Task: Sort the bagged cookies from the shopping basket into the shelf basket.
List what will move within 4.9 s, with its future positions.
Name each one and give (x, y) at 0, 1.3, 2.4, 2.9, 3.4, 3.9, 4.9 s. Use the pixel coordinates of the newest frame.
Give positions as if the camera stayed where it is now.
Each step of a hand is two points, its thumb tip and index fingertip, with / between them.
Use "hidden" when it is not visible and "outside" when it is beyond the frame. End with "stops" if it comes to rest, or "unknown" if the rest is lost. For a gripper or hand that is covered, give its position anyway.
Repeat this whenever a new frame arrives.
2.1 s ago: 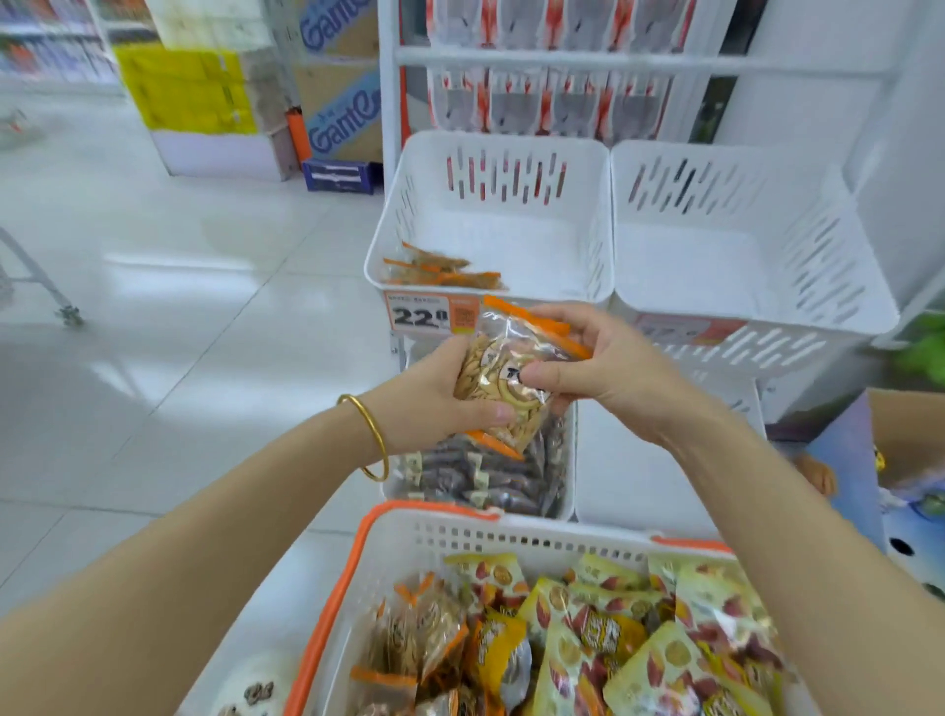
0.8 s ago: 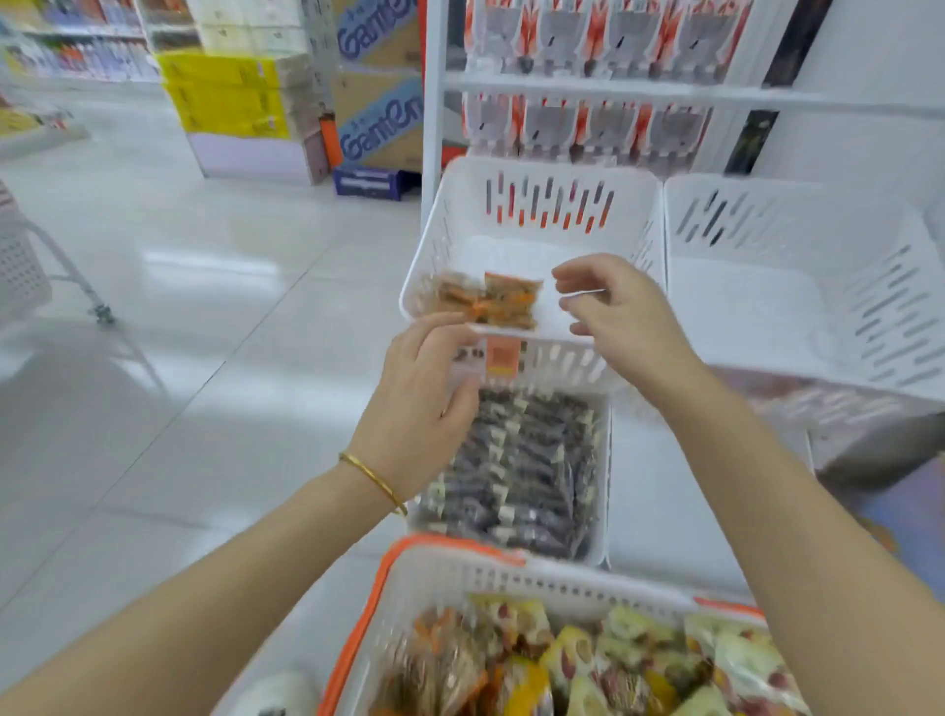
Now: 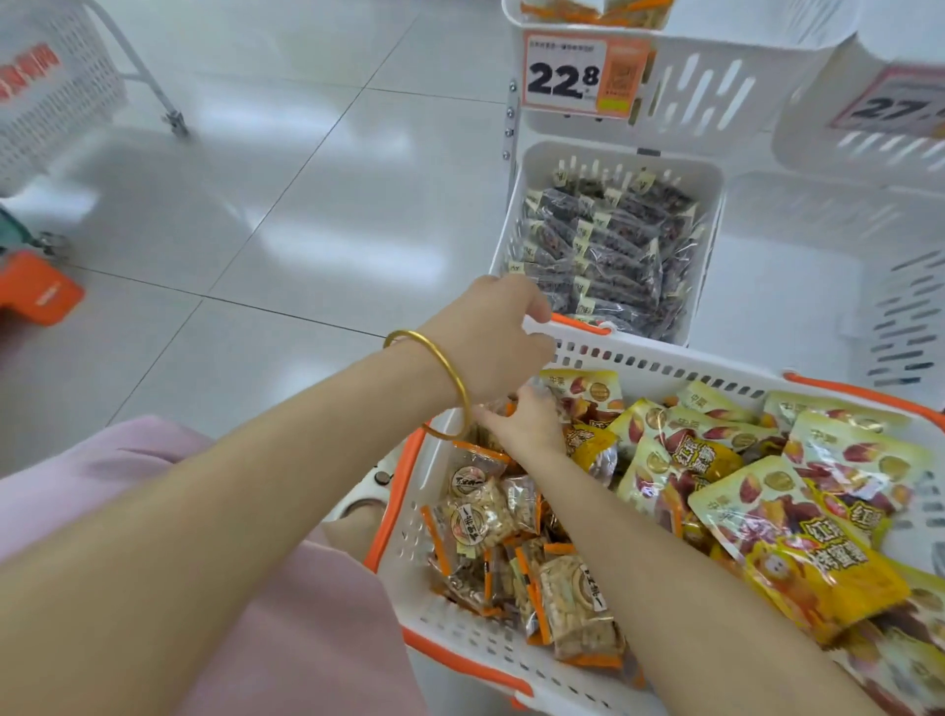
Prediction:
orange-edged cookie bag: hidden (662, 301) outside outside outside outside outside
orange-edged cookie bag: hidden (720, 365) outside outside outside outside outside
left hand: (548, 324)/(552, 298) (629, 331)/(619, 320) (685, 17)/outside (582, 20)/(563, 12) (586, 36)/outside (589, 35)/outside (506, 437)/(522, 371)
right hand: (469, 401)/(499, 399) (742, 367)/(758, 314) outside outside outside outside (550, 458)/(542, 440)

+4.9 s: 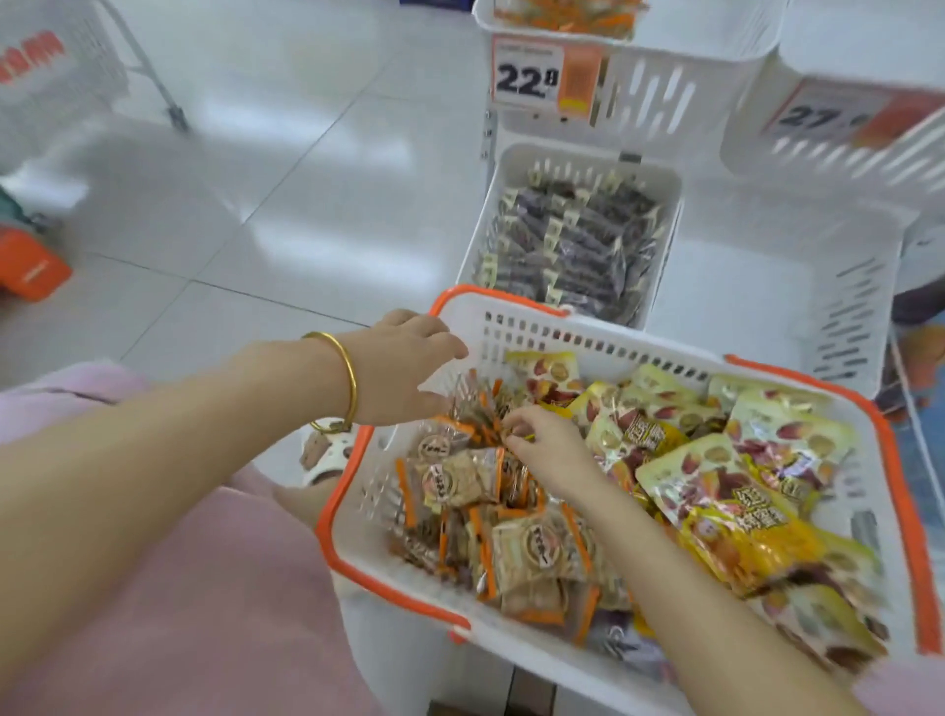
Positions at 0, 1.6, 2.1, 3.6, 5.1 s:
orange-edged cookie bag: (461, 481) (458, 469) (531, 379) (645, 73) hidden
orange-edged cookie bag: hidden hidden (467, 465) hidden (494, 483)
left hand: (455, 394)/(476, 338) (463, 397)/(467, 364) (528, 336)/(491, 340) (575, 115)/(588, 53) unknown
right hand: (506, 430)/(501, 415) (474, 442)/(485, 459) (566, 371)/(572, 389) (679, 62)/(679, 74) (512, 492)/(531, 481)

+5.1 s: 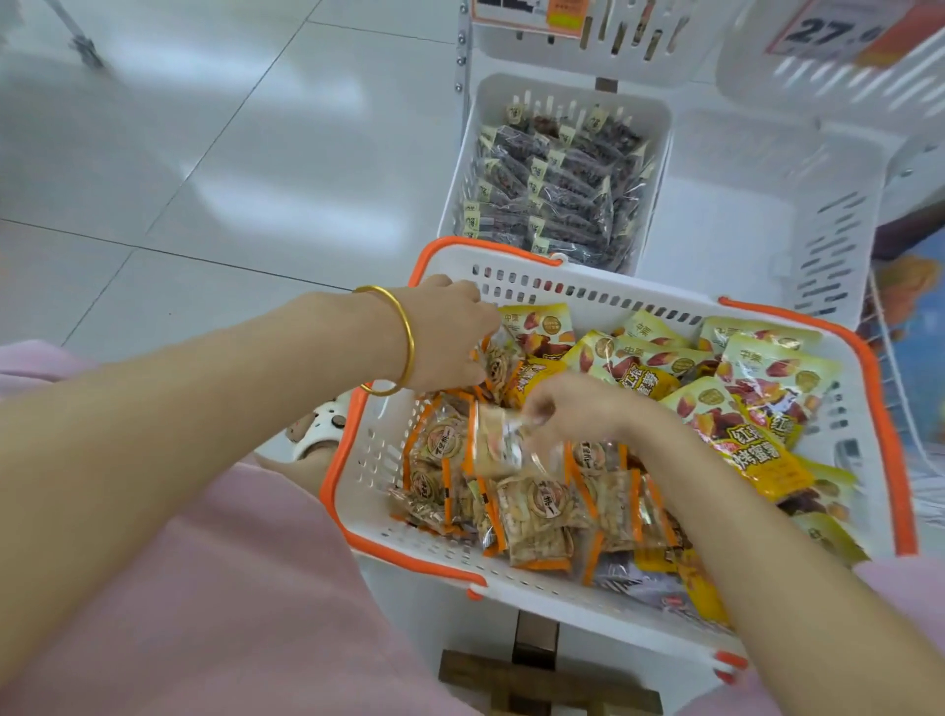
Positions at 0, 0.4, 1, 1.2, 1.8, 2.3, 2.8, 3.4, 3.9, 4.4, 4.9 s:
orange-edged cookie bag: hidden hidden (556, 360) (568, 301) (626, 226) outside outside hidden hidden hidden hidden
orange-edged cookie bag: (502, 441) (543, 477) (635, 332) (680, 293) (671, 209) outside outside hidden hidden hidden hidden
orange-edged cookie bag: hidden hidden hidden hidden hidden hidden hidden hidden hidden (615, 375) (611, 338)
orange-edged cookie bag: hidden hidden (614, 487) (614, 487) (614, 487) (614, 487) (614, 487) (614, 487) (599, 487) (683, 375) (743, 400)
right hand: (516, 448)/(534, 436) (552, 478)/(557, 450) (612, 358)/(629, 344) (651, 313)/(678, 306) (636, 253)/(649, 207) outside outside (663, 355)/(626, 347) (610, 500)/(615, 465) (645, 393)/(653, 351) (701, 360)/(700, 337)

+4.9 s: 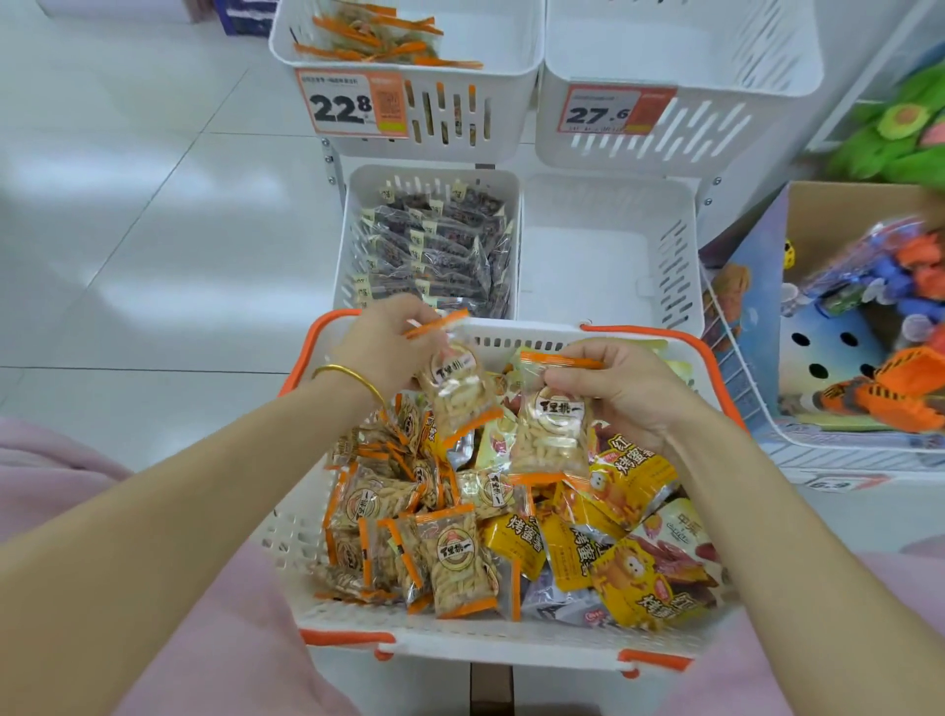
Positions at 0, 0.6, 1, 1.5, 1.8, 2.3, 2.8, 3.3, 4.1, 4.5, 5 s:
orange-edged cookie bag: (455, 381) (486, 321) (451, 83) (454, 36) (440, 50) (423, 1) hidden hidden hidden hidden hidden
orange-edged cookie bag: (554, 415) (522, 336) (466, 96) (461, 47) (450, 66) (455, 48) stops
orange-edged cookie bag: hidden hidden hidden hidden hidden hidden (367, 441) (385, 448) (427, 402) (440, 338) (434, 120)
orange-edged cookie bag: (492, 492) (492, 492) (492, 492) (492, 492) (492, 492) (492, 492) (492, 492) (459, 529) (512, 386) (457, 340) (447, 134)
left hand: (442, 327)/(444, 329) (520, 344)/(488, 301) (468, 138)/(460, 60) (410, 37)/(391, 31) (409, 46)/(395, 54) (381, 229)/(381, 200) (370, 437)/(380, 400) (409, 438)/(416, 408) (427, 391)/(427, 386) (444, 312)/(455, 317) (451, 191)/(437, 129)
right hand: (541, 385)/(540, 366) (508, 293)/(522, 274) (473, 95)/(476, 54) (488, 24)/(472, 10) (439, 48)/(442, 35) (455, 188)/(426, 161) (483, 493)/(467, 462) (447, 526)/(470, 512) (516, 362)/(531, 355) (472, 346)/(488, 346) (444, 137)/(448, 101)

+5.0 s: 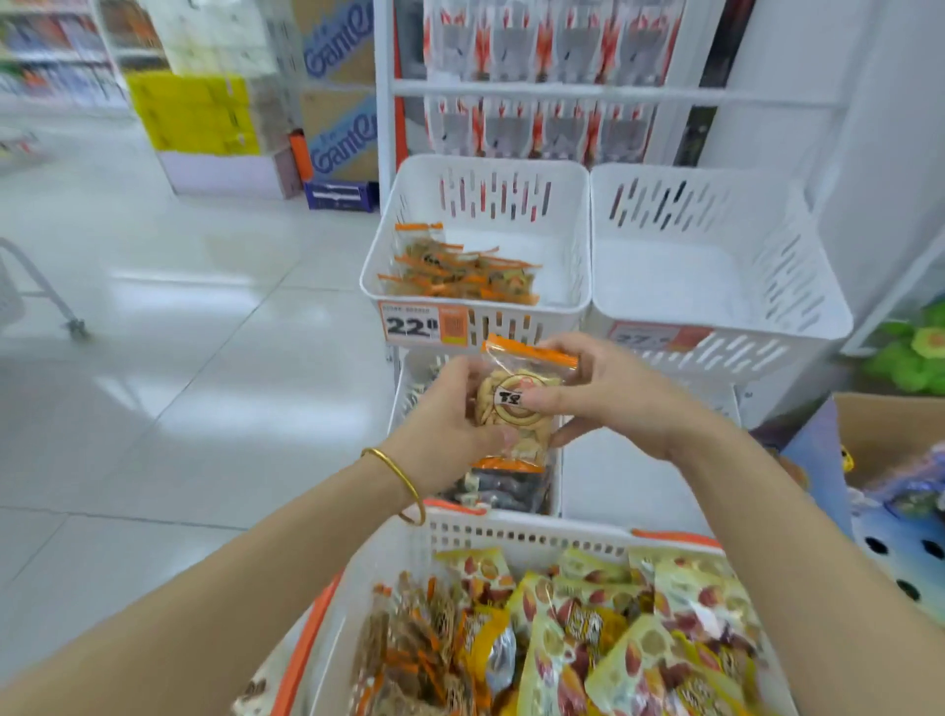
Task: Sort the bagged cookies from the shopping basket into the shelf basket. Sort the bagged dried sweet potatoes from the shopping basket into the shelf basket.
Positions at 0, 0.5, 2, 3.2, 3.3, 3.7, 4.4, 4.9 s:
orange-edged cookie bag: (511, 406) (481, 201) (463, 293) hidden hidden hidden hidden hidden
orange-edged cookie bag: (518, 404) (483, 204) (466, 294) hidden hidden hidden hidden hidden
yellow dried sweet potato bag: (657, 679) (657, 679) (657, 679) (700, 674) (699, 668) (692, 655) (622, 612) (645, 436)
yellow dried sweet potato bag: (549, 672) (549, 672) (549, 672) (568, 673) (575, 656) (567, 638) (603, 599) (637, 429)
left hand: (513, 433)/(503, 378) (442, 259)/(430, 256) (486, 617)/(483, 561) (559, 650)/(541, 658) (559, 606)/(544, 619) (551, 552)/(539, 574) (631, 610)/(583, 527) (612, 443)/(598, 372)
right hand: (514, 401)/(516, 363) (486, 197)/(492, 179) (597, 606)/(570, 586) (672, 628)/(694, 595) (684, 615)/(693, 591) (693, 593)/(670, 576) (632, 545)/(646, 528) (662, 430)/(660, 409)

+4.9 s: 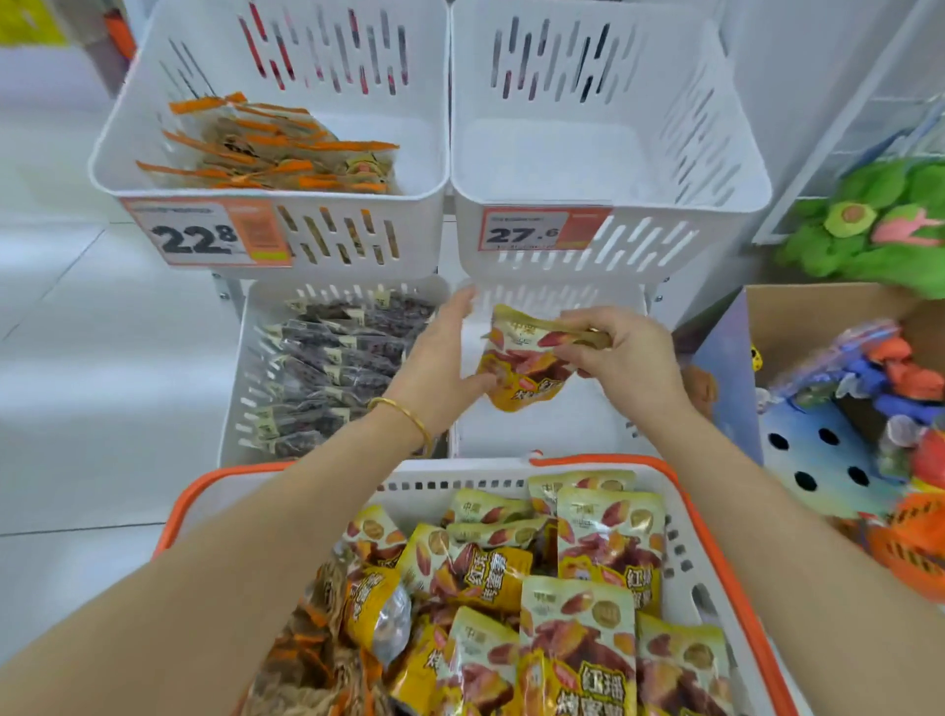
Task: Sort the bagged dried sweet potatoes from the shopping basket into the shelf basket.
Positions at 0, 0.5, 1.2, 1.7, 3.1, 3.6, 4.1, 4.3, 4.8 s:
yellow dried sweet potato bag: (532, 359) (497, 440) (498, 450) stops
yellow dried sweet potato bag: (526, 351) (496, 424) (510, 429) (510, 429) (510, 429) (510, 429) (510, 429) (510, 429) (516, 420)
yellow dried sweet potato bags: (608, 546) (608, 546) (608, 546) (593, 528) (575, 419) (501, 358) (497, 381) (494, 381) (501, 377)
left hand: (498, 371)/(477, 284) (433, 444)/(445, 391) (455, 480)/(466, 436) (530, 553)/(542, 522) (540, 448)/(516, 373) (480, 457)/(486, 434) (479, 451)/(485, 432) stops
right hand: (557, 349)/(554, 324) (523, 448)/(514, 417) (561, 418)/(525, 405) (618, 520)/(638, 484) (604, 397)/(632, 386) (528, 343)/(524, 338) (525, 375)/(505, 357) (515, 391)/(500, 353) (527, 451)/(547, 375)

